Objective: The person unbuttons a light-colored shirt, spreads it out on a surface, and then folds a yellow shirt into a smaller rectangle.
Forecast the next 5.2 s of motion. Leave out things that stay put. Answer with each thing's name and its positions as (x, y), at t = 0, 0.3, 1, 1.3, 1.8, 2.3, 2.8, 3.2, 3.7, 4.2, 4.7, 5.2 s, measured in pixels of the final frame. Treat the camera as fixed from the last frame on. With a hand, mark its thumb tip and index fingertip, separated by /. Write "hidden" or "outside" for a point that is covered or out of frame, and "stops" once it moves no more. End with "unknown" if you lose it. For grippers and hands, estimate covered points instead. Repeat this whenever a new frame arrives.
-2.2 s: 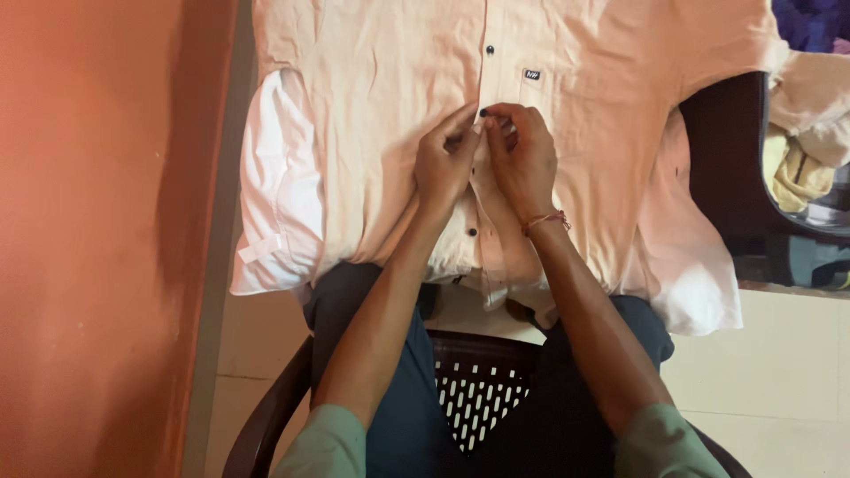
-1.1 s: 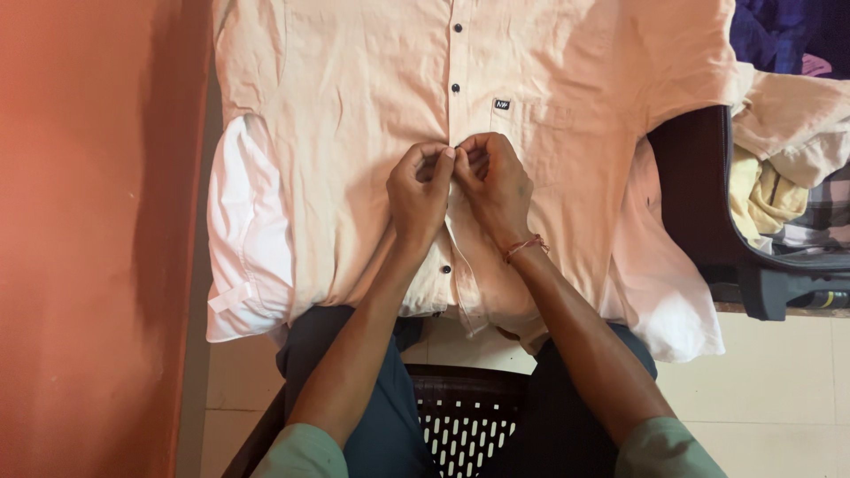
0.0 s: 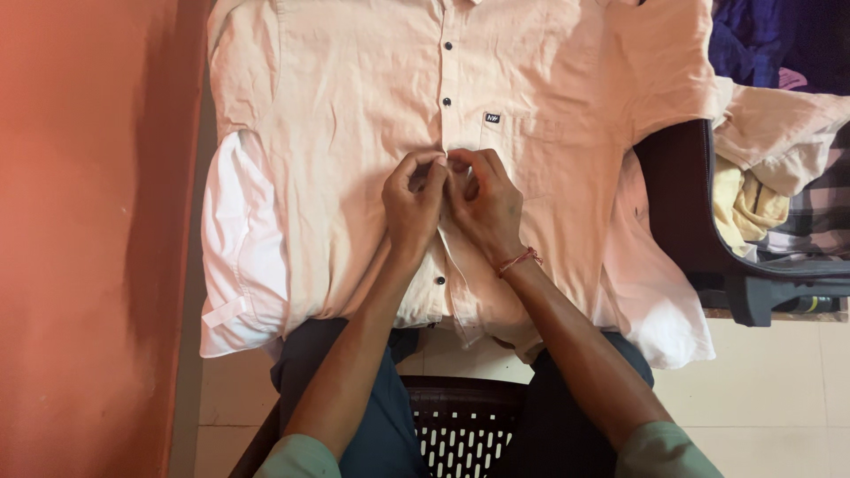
left hand: (442, 160)/(445, 159) (443, 159)/(442, 152) (447, 120)/(438, 110) (456, 92)/(445, 96) (445, 80)/(440, 81) (438, 70)/(437, 71) (436, 73)/(438, 77) (438, 75)/(441, 76) (438, 77)/(437, 75) (442, 80)/(441, 78) (443, 76)/(443, 74) (434, 87)/(456, 74)
right hand: (447, 172)/(452, 155) (442, 175)/(454, 151) (475, 159)/(473, 155) (477, 148)/(486, 120) (533, 31)/outside (453, 75)/(453, 64) (445, 79)/(452, 69) (447, 77)/(454, 71) (445, 81)/(457, 87) (442, 87)/(462, 91) (447, 79)/(456, 84) (441, 96)/(460, 65)

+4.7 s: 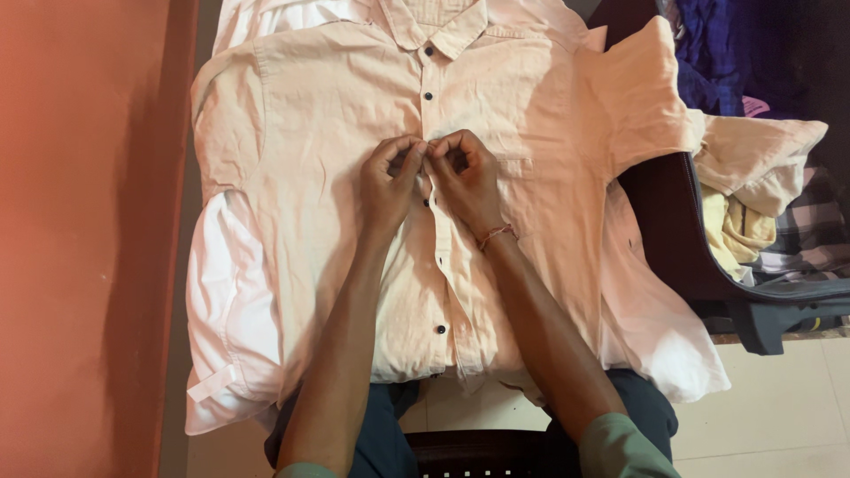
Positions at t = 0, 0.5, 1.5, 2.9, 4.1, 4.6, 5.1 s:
left hand: (424, 147)/(425, 145) (417, 156)/(437, 144) (433, 155)/(429, 140) (415, 79)/(411, 79) (413, 87)/(409, 90) (416, 88)/(408, 82) (416, 93)/(413, 85)
right hand: (429, 149)/(437, 153) (424, 164)/(440, 136) (441, 148)/(439, 137) (425, 78)/(429, 73) (420, 96)/(429, 90) (424, 97)/(432, 96) (428, 94)/(426, 99)

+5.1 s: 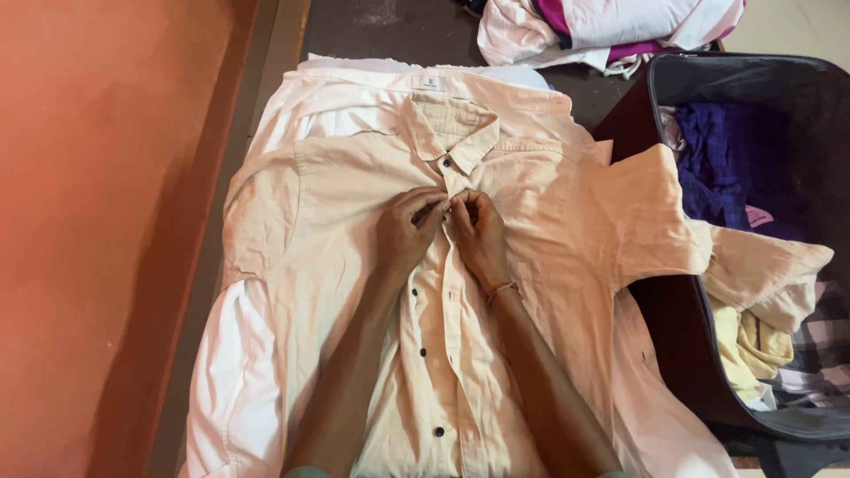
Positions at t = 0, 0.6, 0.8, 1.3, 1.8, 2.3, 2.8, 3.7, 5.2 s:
light peach button-up shirt: (437, 300) (437, 301) (438, 300) (435, 301) (436, 301) (440, 298) (440, 299) (440, 282) (435, 288)
left hand: (444, 204)/(442, 196) (437, 199)/(435, 187) (432, 194)/(431, 181) (430, 195)/(430, 186) (436, 197)/(434, 189) (406, 181)/(405, 173) (438, 186)/(430, 175) (444, 157)/(442, 156) (443, 165)/(441, 147)
right hand: (454, 201)/(452, 204) (452, 204)/(448, 192) (450, 208)/(441, 186) (433, 221)/(438, 181) (444, 208)/(445, 190) (507, 194)/(499, 180) (461, 202)/(457, 194) (457, 172)/(464, 146) (447, 172)/(461, 164)

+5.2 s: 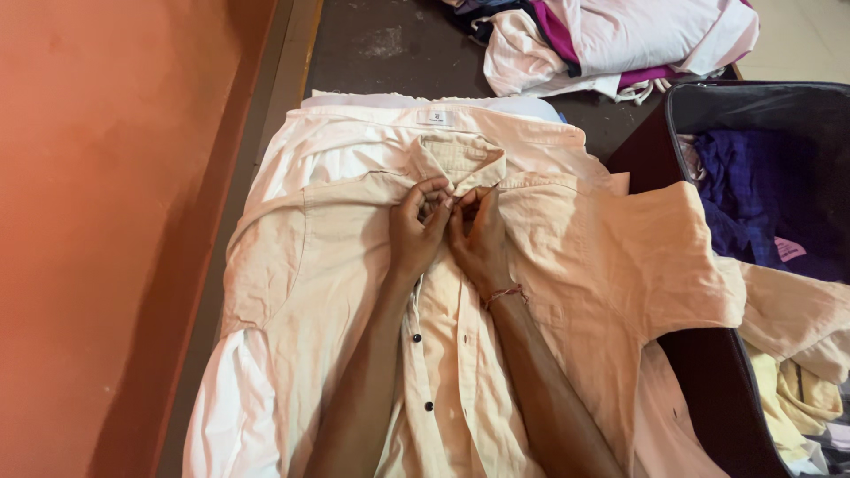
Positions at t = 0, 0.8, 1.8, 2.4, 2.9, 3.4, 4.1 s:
light peach button-up shirt: (444, 332) (445, 333) (444, 332) (441, 330) (441, 328) (438, 328) (459, 315)
left hand: (450, 201)/(447, 183) (449, 203)/(453, 182) (437, 203)/(440, 187) (440, 209)/(441, 188) (443, 206)/(441, 188) (444, 207)/(441, 191) (460, 258)/(442, 215)
right hand: (454, 208)/(468, 200) (462, 205)/(472, 204) (446, 203)/(457, 193) (452, 194)/(466, 202) (452, 196)/(463, 198) (466, 190)/(475, 193) (457, 316)/(487, 269)

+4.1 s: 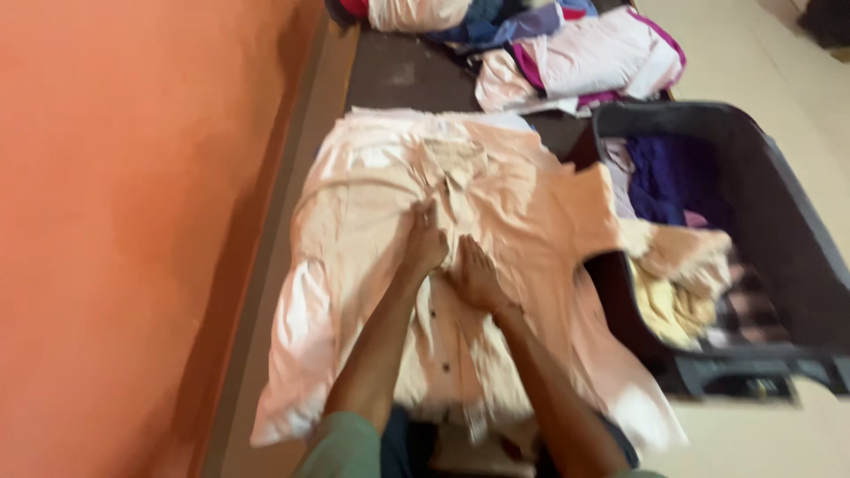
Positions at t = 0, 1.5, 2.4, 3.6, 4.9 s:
light peach button-up shirt: (445, 272) (452, 298) (443, 283) (442, 283) (439, 292)
left hand: (445, 231)/(430, 198) (462, 415)/(459, 388) (459, 410)/(454, 391) stops
right hand: (443, 270)/(465, 236) (661, 294)/(660, 284) (650, 277)/(640, 248) (649, 269)/(658, 223) (655, 260)/(680, 243)

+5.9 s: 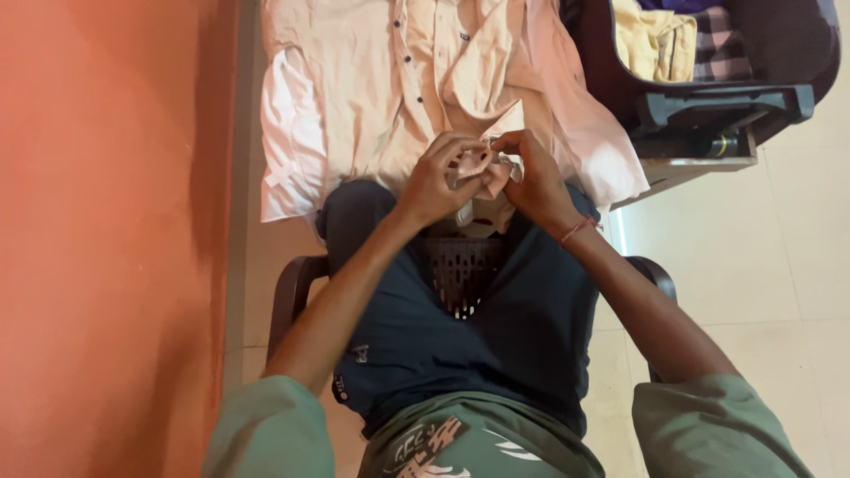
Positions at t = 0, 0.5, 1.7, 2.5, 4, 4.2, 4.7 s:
light peach button-up shirt: (418, 77) (428, 73) (422, 83) (428, 78) (424, 82) (427, 85) (439, 85)
left hand: (487, 180)/(486, 146) (469, 206)/(468, 190) (465, 210)/(463, 194) (468, 218)/(469, 199) (476, 209)/(474, 189) (477, 207)/(476, 195) (478, 211)/(470, 203)
right hand: (498, 166)/(503, 144) (482, 216)/(471, 176) (478, 205)/(478, 192) (484, 206)/(478, 190) (482, 205)/(484, 194) (483, 206)/(485, 194) (487, 211)/(485, 196)

